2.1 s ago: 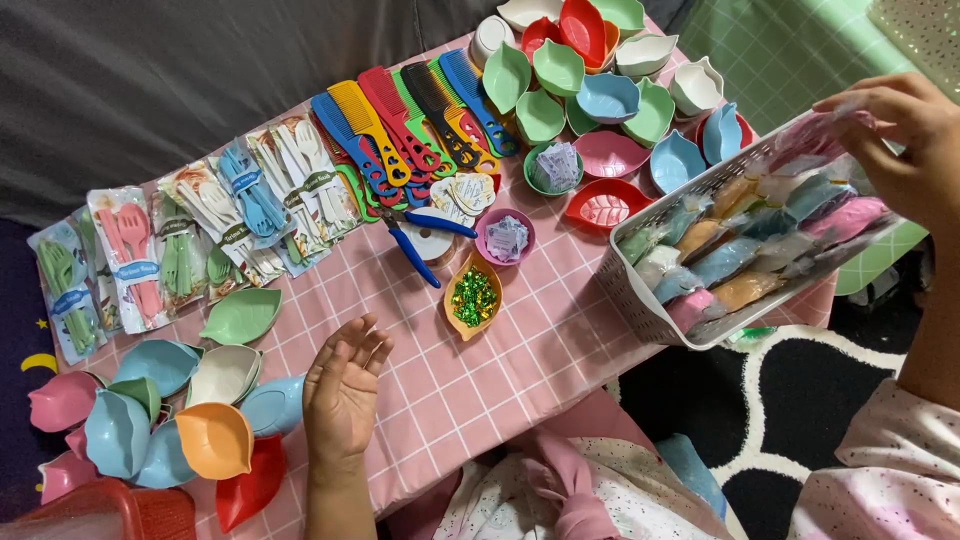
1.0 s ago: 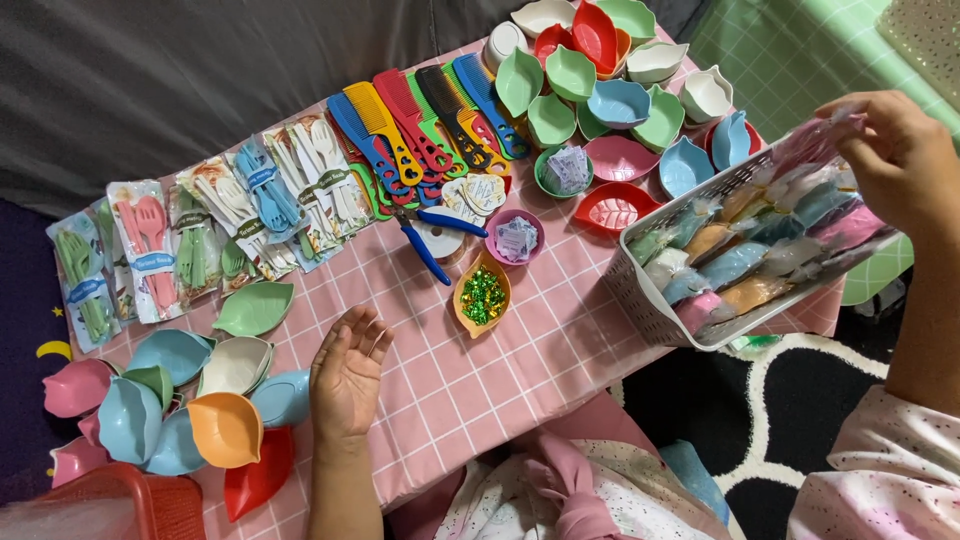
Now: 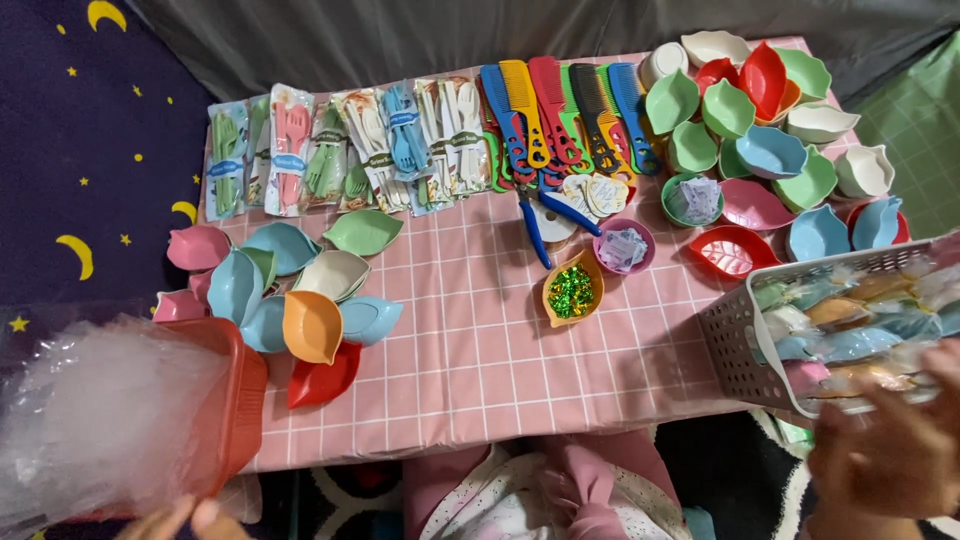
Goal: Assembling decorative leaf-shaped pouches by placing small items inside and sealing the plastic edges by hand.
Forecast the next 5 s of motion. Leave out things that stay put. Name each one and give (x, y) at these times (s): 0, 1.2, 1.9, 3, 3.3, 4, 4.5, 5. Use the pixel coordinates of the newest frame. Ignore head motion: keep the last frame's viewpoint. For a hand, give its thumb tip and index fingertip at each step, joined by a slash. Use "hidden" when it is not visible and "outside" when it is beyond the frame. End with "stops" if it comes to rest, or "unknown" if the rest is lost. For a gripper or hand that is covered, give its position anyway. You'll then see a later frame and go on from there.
blue leaf-shaped dish: (771, 152) (771, 152) (769, 156) (592, 231) (554, 252) (490, 319) (462, 345) (482, 309)
clear plastic bag: hidden (323, 406) (476, 399) (536, 338) (520, 340) (492, 378) (465, 374) (492, 343)
right hand: (841, 397)/(869, 384) (710, 385)/(709, 364) (794, 171)/(783, 175) (633, 179)/(623, 180) (575, 206)/(567, 210) (486, 269)/(475, 273) (459, 264)/(448, 263) (581, 145)/(578, 141)

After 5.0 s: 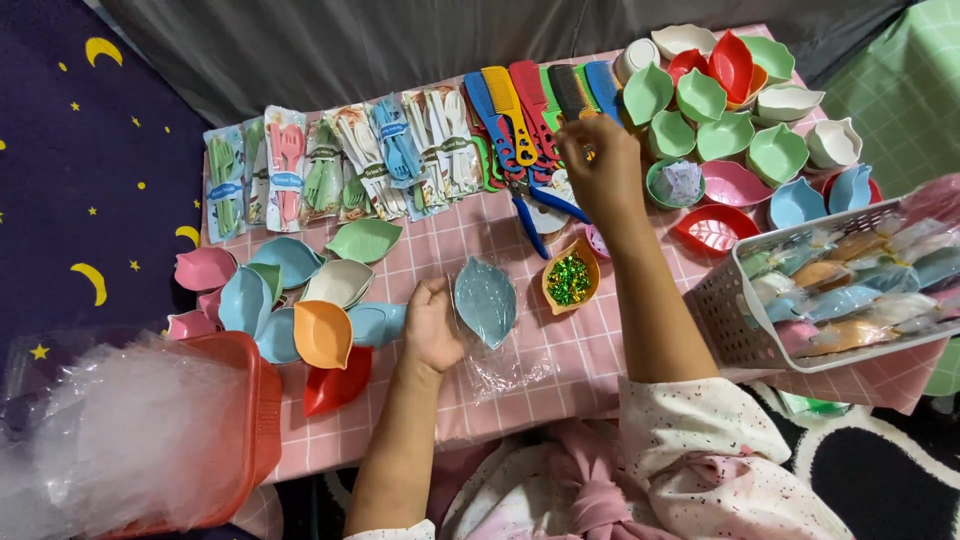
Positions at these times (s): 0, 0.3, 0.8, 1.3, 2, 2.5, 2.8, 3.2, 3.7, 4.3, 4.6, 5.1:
blue leaf-shaped dish: (485, 301) (477, 276) (481, 276) (489, 293) (489, 297) (489, 307) (498, 306) (497, 319) (486, 297) (479, 320) (484, 335) (494, 340)
clear plastic bag: (497, 333) (487, 309) (486, 302) (489, 315) (487, 309) (487, 312) (496, 305) (498, 313) (487, 293) (484, 306) (491, 324) (498, 331)
small white paper label: hidden hidden (675, 171) (551, 200) (490, 286) (492, 312) (500, 313) (498, 328) (486, 300) (476, 324) (481, 338) (489, 341)
left hand: (440, 281)/(463, 281) (447, 259)/(465, 261) (449, 239)/(490, 250) (455, 259)/(498, 265) (474, 262)/(501, 264) (468, 261)/(499, 268) (487, 282)/(494, 280) (485, 272)/(499, 268) (453, 261)/(478, 248) (475, 272)/(485, 270) (499, 292)/(510, 290) (504, 298)/(506, 289)
right hand: (565, 134)/(562, 131) (645, 173)/(650, 166) (673, 174)/(675, 174) (567, 205)/(563, 180) (494, 261)/(483, 259) (486, 264)/(480, 259) (499, 259)/(502, 255) (505, 274)/(512, 266) (494, 259)/(491, 250) (506, 262)/(500, 242) (505, 282)/(495, 280) (503, 280)/(493, 290)

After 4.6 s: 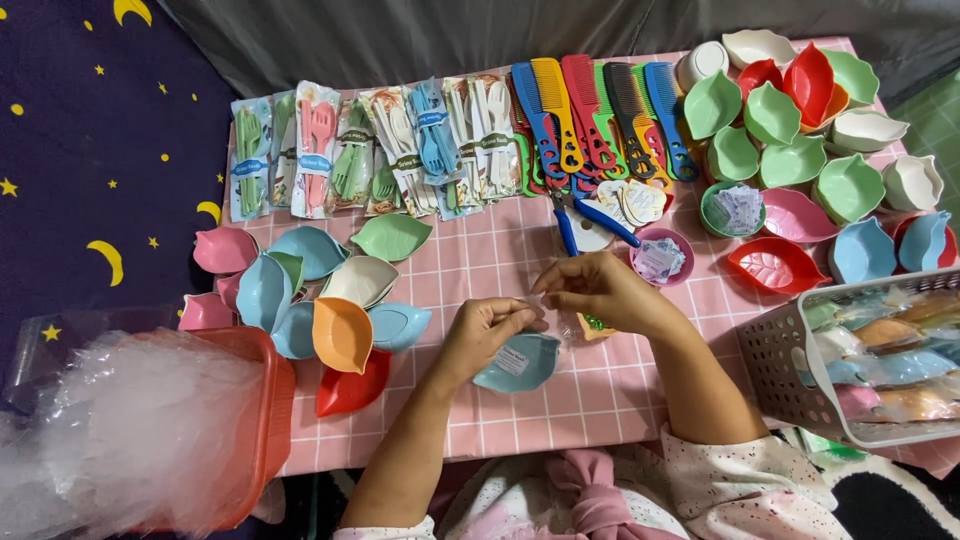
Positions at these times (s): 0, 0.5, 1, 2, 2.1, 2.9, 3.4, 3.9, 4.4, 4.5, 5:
blue leaf-shaped dish: (518, 361) (526, 366) (521, 364) (544, 292) (542, 276) (558, 251) (560, 252) (557, 248) (545, 249) (540, 247) (534, 255)
clear plastic bag: (523, 347) (529, 354) (524, 352) (543, 281) (541, 267) (555, 241) (557, 243) (553, 239) (543, 240) (539, 239) (534, 248)
left hand: (535, 312)/(547, 311) (539, 319)/(542, 309) (527, 312)/(532, 314) (530, 251)/(544, 241) (527, 230)/(533, 215) (534, 207)/(533, 202) (534, 211)/(531, 207) (533, 206)/(526, 200) (520, 196)/(519, 200) (519, 193)/(516, 198) (516, 198)/(512, 204)
right hand: (544, 305)/(533, 300) (541, 301)/(530, 310) (544, 316)/(539, 312) (557, 250)/(547, 227) (552, 233)/(545, 223) (552, 199)/(538, 193) (555, 200)/(536, 192) (545, 201)/(524, 169) (536, 208)/(527, 198) (535, 206)/(527, 197) (542, 209)/(528, 196)

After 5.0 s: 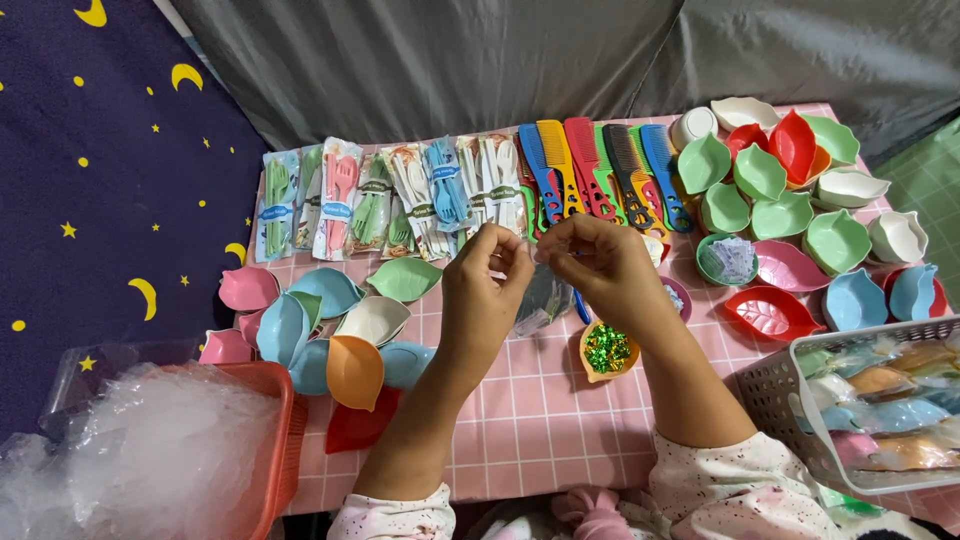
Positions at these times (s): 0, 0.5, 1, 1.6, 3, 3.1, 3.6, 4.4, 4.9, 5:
blue leaf-shaped dish: (538, 300) (547, 282) (550, 289) (543, 278) (529, 294) (513, 275) (506, 259) (514, 307) stops
clear plastic bag: (538, 294) (547, 276) (548, 281) (543, 273) (529, 287) (512, 268) (506, 254) (518, 307) stops
small white paper label: hidden hidden hidden hidden (520, 321) (514, 303) (525, 284) (526, 332) stops
left hand: (522, 249)/(519, 253) (531, 259)/(531, 243) (532, 256)/(530, 253) (532, 244)/(531, 251) (531, 235)/(546, 233) (488, 214)/(505, 219) (457, 212)/(477, 215) (467, 248)/(476, 253) (479, 257)/(484, 268) (476, 259)/(483, 271)
right hand: (546, 258)/(533, 247) (557, 249)/(540, 240) (546, 250)/(537, 236) (542, 246)/(538, 245) (543, 246)/(551, 214) (513, 301)/(537, 212) (521, 312)/(524, 213) (569, 318)/(560, 318) (565, 317)/(563, 332) (581, 305)/(574, 312)

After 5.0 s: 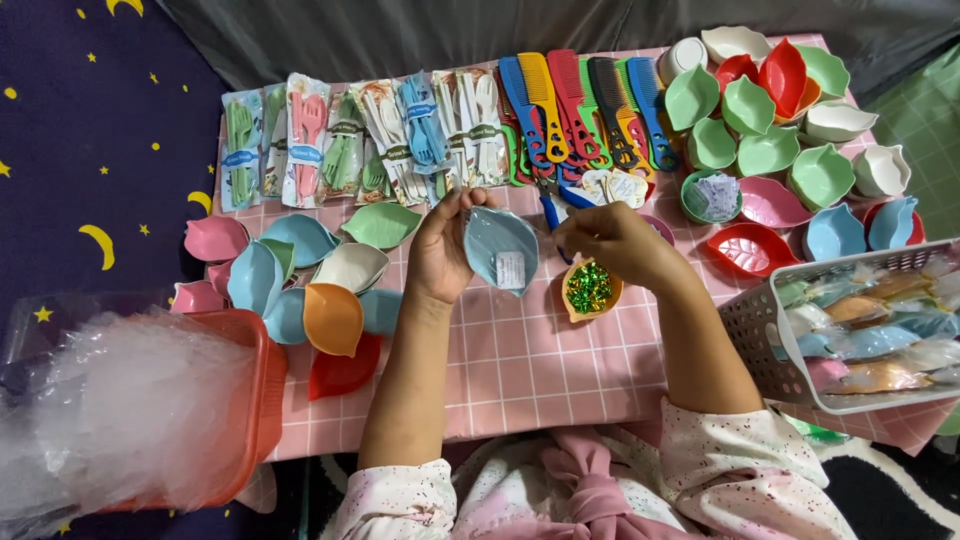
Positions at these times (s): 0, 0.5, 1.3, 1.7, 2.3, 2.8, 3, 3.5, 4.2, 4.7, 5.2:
blue leaf-shaped dish: (501, 247) (501, 256) (505, 270) (511, 279) (514, 274) (509, 258) (505, 269) (502, 257) (505, 258) (500, 242) (498, 251)
clear plastic bag: (501, 246) (501, 253) (505, 266) (511, 274) (514, 267) (507, 254) (503, 263) (501, 251) (503, 253) (498, 236) (497, 245)
small white paper label: (510, 270) (506, 275) (499, 289) (506, 298) (512, 290) (513, 277) (508, 295) (511, 274) (506, 276) (505, 255) (497, 267)
shiny green twist tie: hidden hidden (626, 262) (518, 246) (503, 231) (490, 218) (486, 217) (480, 214) (482, 219) hidden hidden
left hand: (455, 195)/(462, 207) (468, 208)/(479, 220) (496, 222)/(508, 224) (510, 236)/(518, 242) (511, 237)/(528, 236) (485, 221)/(489, 217) (482, 222)/(484, 211) (478, 218)/(481, 206) (476, 219)/(460, 200) (479, 210)/(475, 197) (488, 214)/(489, 202)
right hand: (564, 241)/(557, 249) (608, 269)/(607, 269) (609, 273)/(612, 267) (538, 250)/(526, 253) (520, 243)/(512, 209) (501, 216)/(495, 215) (496, 214)/(492, 211) (491, 215)/(487, 210) (487, 218)/(481, 216) (494, 202)/(489, 202) (497, 205)/(491, 206)

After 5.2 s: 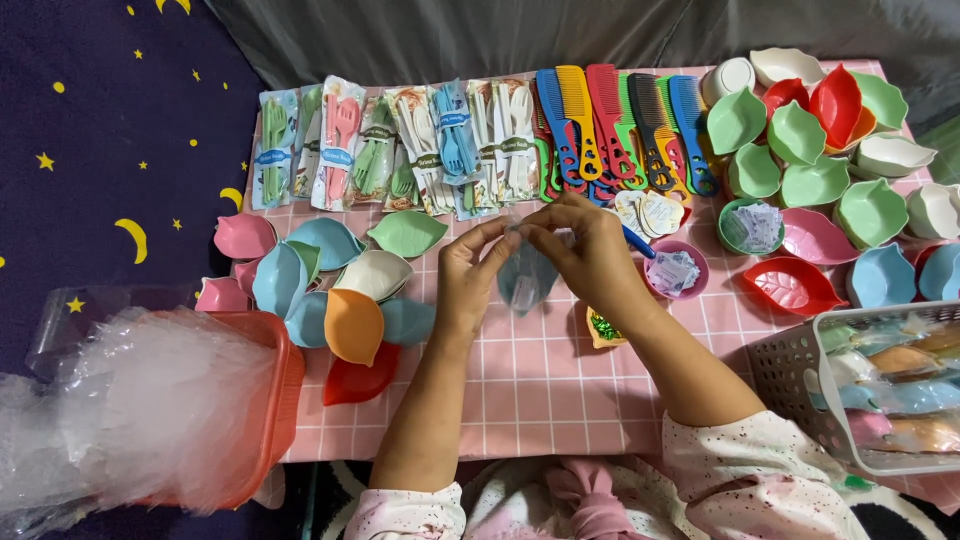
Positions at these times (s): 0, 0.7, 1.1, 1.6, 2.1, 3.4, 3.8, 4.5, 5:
blue leaf-shaped dish: (526, 274) (544, 290) (546, 286) (535, 257) (553, 264) (526, 260) (524, 268) (533, 259) (532, 265)
clear plastic bag: (525, 268) (544, 284) (546, 282) (531, 251) (549, 258) (526, 258) (524, 266) (531, 256) (531, 262)
small white paper label: (523, 291) (533, 307) (543, 305) hidden hidden hidden hidden hidden hidden
left hand: (518, 235)/(520, 223) (553, 262)/(553, 246) (547, 252)/(547, 245) (507, 226)/(512, 220) (506, 224)/(510, 221) (542, 253)/(539, 241) (539, 252)/(541, 243) (504, 225)/(500, 229) (507, 229)/(502, 229)
right hand: (529, 229)/(523, 229) (546, 229)/(536, 223) (564, 205)/(548, 199) (517, 254)/(521, 233) (536, 249)/(530, 234) (528, 237)/(529, 242) (529, 242)/(540, 246) (520, 240)/(518, 235) (517, 240)/(518, 228)

